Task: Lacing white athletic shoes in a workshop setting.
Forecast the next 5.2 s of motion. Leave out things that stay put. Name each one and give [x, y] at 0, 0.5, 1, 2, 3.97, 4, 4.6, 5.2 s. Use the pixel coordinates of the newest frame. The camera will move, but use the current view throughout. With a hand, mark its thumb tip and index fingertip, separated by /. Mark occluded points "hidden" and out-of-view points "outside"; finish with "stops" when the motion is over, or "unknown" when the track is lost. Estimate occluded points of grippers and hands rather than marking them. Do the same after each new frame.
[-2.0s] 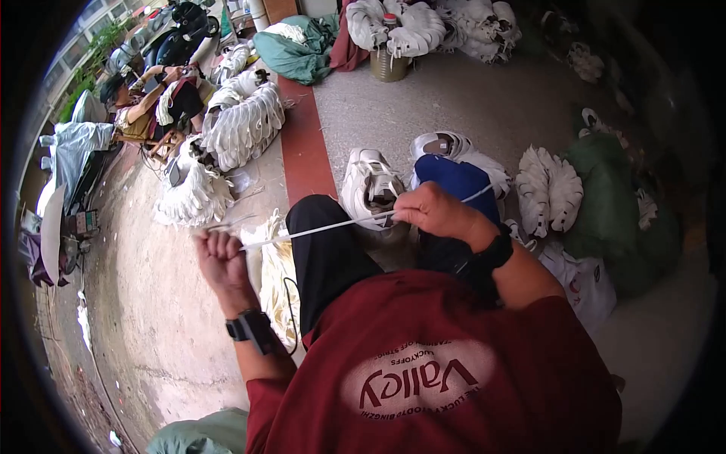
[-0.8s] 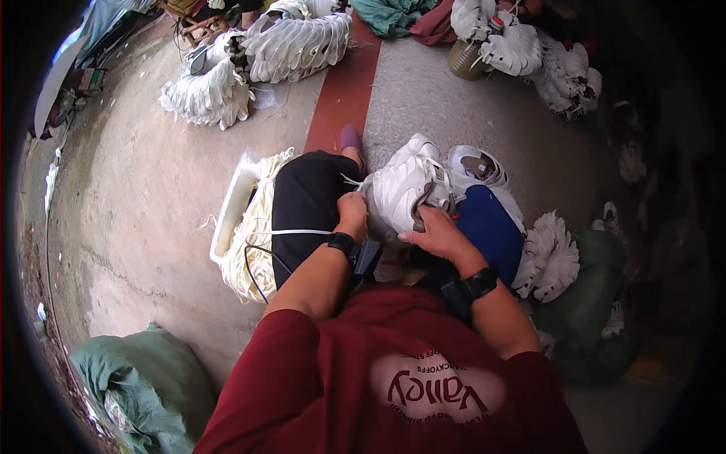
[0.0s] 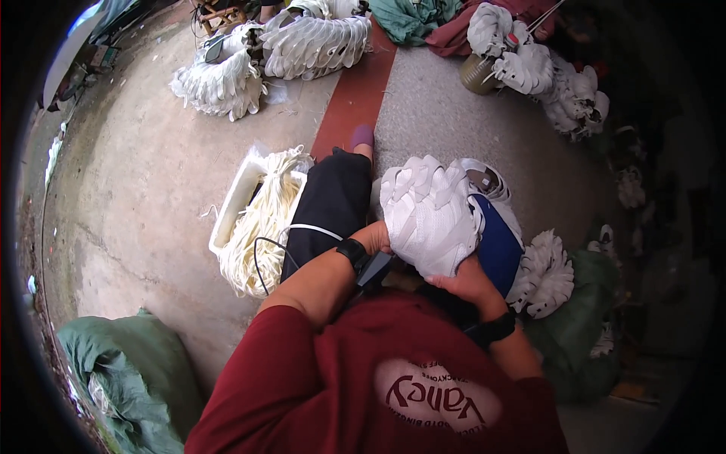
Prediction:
large stack of white shoe uppers: [431, 216] [425, 216] [421, 190] [459, 198] [426, 199] [427, 199] [433, 198] [435, 194]
white shoelace: [312, 228] [319, 229] [310, 238] [435, 228] [408, 202] [410, 202] [417, 202] [421, 202]
small stack of white shoe uppers: [504, 305] [504, 305] [504, 305] [504, 305] [513, 294] [518, 296] [496, 292] [564, 270]
left hand: [419, 240]/[432, 238] [418, 245]/[432, 243] [384, 210]/[386, 204] [411, 215]/[409, 209] [405, 197]/[400, 202] [407, 196]/[402, 203] [413, 203]/[407, 207] [415, 203]/[415, 204]
right hand: [429, 284]/[443, 235] [425, 285]/[429, 243] [409, 238]/[423, 221] [466, 229]/[474, 236] [489, 300]/[491, 296] [495, 301]/[498, 296] [465, 299]/[468, 301] [541, 279]/[542, 275]

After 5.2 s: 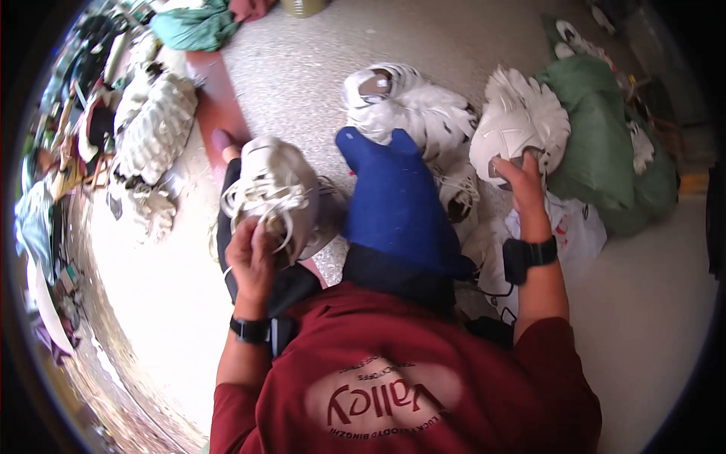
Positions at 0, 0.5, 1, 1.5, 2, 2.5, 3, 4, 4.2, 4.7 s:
large stack of white shoe uppers: [275, 195] [238, 231] [237, 236] [235, 265] [229, 222] [247, 228] [251, 209] [289, 211] [293, 207] [290, 205]
white shoelace: [267, 218] [221, 281] [217, 284] [207, 296] [204, 297] [291, 282] [278, 267] [272, 234] [268, 234] [258, 238]
small stack of white shoe uppers: [508, 142] [210, 278] [209, 265] [209, 278] hidden hidden hidden hidden hidden hidden
left hand: [259, 226]/[264, 224] [280, 248]/[286, 242] [269, 242]/[262, 228] [233, 259]/[230, 258] [271, 265]/[272, 234] [272, 265]/[281, 248] [256, 257]/[273, 238] [264, 248]/[263, 240] [265, 249]/[261, 240] [259, 251]/[257, 245]
right hand: [497, 160]/[497, 150] [297, 289]/[286, 240] [303, 274]/[294, 222] [297, 279]/[298, 252] [274, 275]/[264, 257] [324, 234]/[325, 228] [294, 259]/[296, 253] [539, 292]/[543, 292] [532, 318]/[536, 316] [515, 328]/[522, 321]

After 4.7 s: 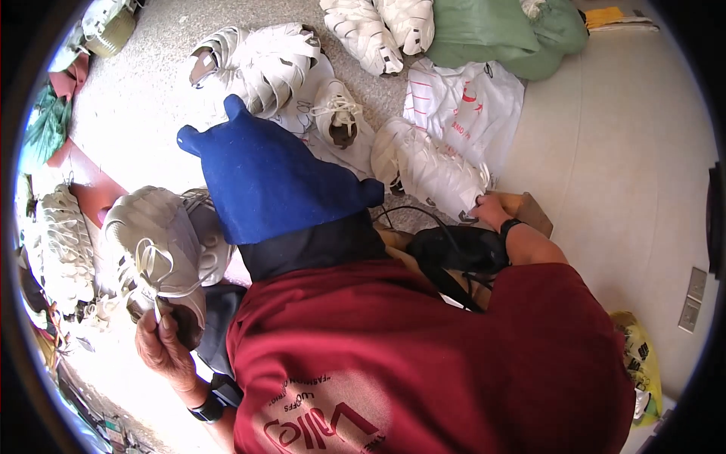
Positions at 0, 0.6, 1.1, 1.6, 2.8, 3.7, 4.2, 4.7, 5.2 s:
large stack of white shoe uppers: [159, 255] [160, 252] [158, 252] [146, 269] [128, 320] [135, 328] [139, 326] [152, 324] [165, 322]
white shoelace: [155, 306] [149, 308] [150, 305] [160, 292] [162, 363] [164, 368] [167, 365] [171, 340] [167, 346]
long stack of white shoe uppers: [433, 170] [433, 169] [433, 166] [490, 124] [149, 266] [154, 273] [148, 282] [162, 353] [150, 336]
left hand: [163, 317]/[160, 311] [157, 318]/[154, 310] [155, 317]/[155, 310] [165, 305]/[164, 306] [192, 304]/[170, 287] [186, 304]/[161, 288] [178, 304]/[157, 297] [156, 283]/[136, 254] [144, 293]/[134, 281]
right hand: [470, 217]/[473, 206] [458, 210]/[461, 196] [456, 200]/[455, 192] [494, 141]/[495, 125] [261, 316]/[196, 279] [259, 319]/[216, 278] [252, 335]/[211, 299] [274, 399]/[210, 376] [235, 381]/[194, 364]

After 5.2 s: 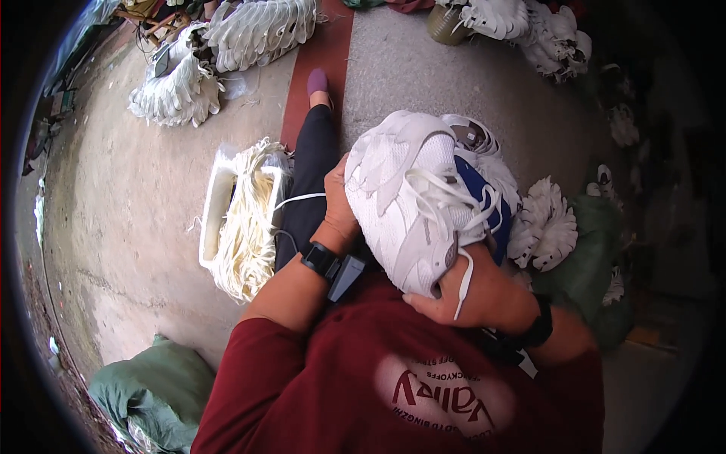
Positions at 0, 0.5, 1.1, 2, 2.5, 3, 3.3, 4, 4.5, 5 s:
large stack of white shoe uppers: [375, 202] [377, 214] [437, 156] [445, 223] [452, 222] [458, 218] [498, 229] [491, 213] [473, 201] [472, 205]
white shoelace: [302, 197] [300, 190] [341, 210] [485, 158] [437, 174] [420, 256] [536, 266] [480, 229] [474, 205] [485, 196]
long stack of white shoe uppers: [417, 202] [429, 178] hidden hidden hidden hidden hidden hidden hidden hidden
stack of white shoe uppers: [487, 332] [487, 332] [487, 332] [487, 332] [487, 332] [487, 332] [487, 332] [487, 332] [466, 337] [455, 335]
left hand: [373, 168]/[378, 155] [352, 151]/[356, 148] [544, 210]/[530, 203] [501, 185]/[520, 129] [509, 143]/[518, 151] [509, 166]/[517, 165] [507, 245]/[511, 240] [496, 226]/[464, 230] [501, 217]/[467, 220] [512, 212]/[483, 217]
right hand: [417, 297]/[407, 253] [437, 239]/[438, 174] [451, 227]/[444, 207] [492, 166]/[479, 153] [361, 253]/[361, 244] [387, 291]/[391, 285] [618, 240]/[591, 262] [473, 341]/[472, 344] [435, 365]/[433, 366] [426, 358]/[425, 357]

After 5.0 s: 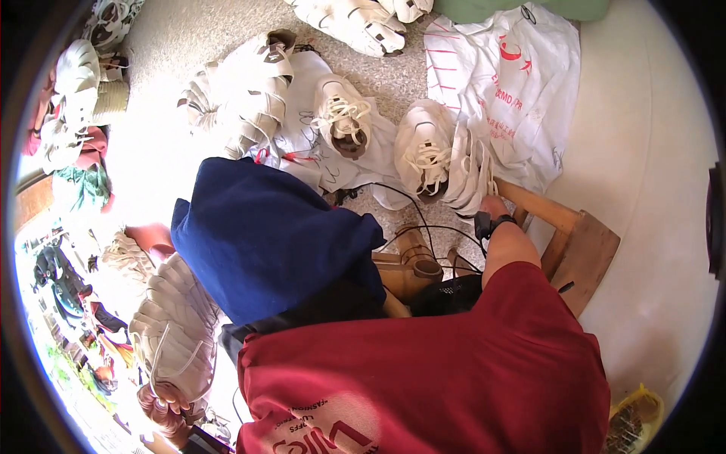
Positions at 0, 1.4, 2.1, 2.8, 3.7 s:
large stack of white shoe uppers: [176, 329] [176, 331] [174, 329] [164, 346] [177, 403]
stack of white shoe uppers: [470, 168] [451, 131] [429, 123] [414, 107] [169, 373]
left hand: [156, 399]/[170, 401] [162, 403]/[171, 399] [161, 400]/[171, 397] [172, 396]/[180, 393] [183, 388]/[163, 356]
right hand: [481, 209]/[479, 208] [460, 181]/[463, 156] [449, 162]/[451, 149] [429, 134]/[425, 104] [235, 414]/[207, 387]

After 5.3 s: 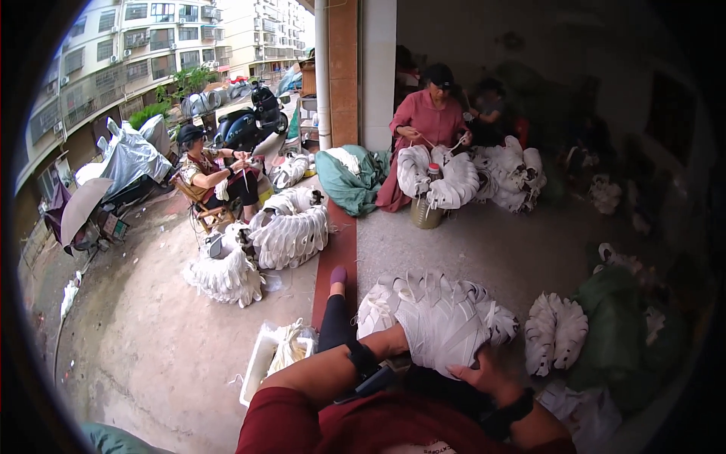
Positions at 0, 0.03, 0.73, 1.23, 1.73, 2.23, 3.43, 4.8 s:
large stack of white shoe uppers: [378, 312] [377, 310] [376, 313] [377, 312] [378, 311] [374, 312] [416, 313] [437, 309]
stack of white shoe uppers: [445, 323] [444, 323] [437, 326] [437, 329] [439, 339] [431, 336] [463, 335] [465, 344]
left hand: [432, 345]/[445, 326] [431, 346]/[444, 326] [431, 342]/[444, 324] [425, 342]/[439, 326] [419, 348]/[435, 329] [419, 349]/[432, 327] [452, 338]/[457, 337] [432, 314]/[417, 324]
right hand: [448, 373]/[465, 331] [447, 374]/[465, 331] [445, 373]/[456, 331] [471, 349]/[461, 334] [483, 359]/[468, 349] [450, 356]/[451, 329] [450, 354]/[451, 352] [494, 396]/[493, 396]

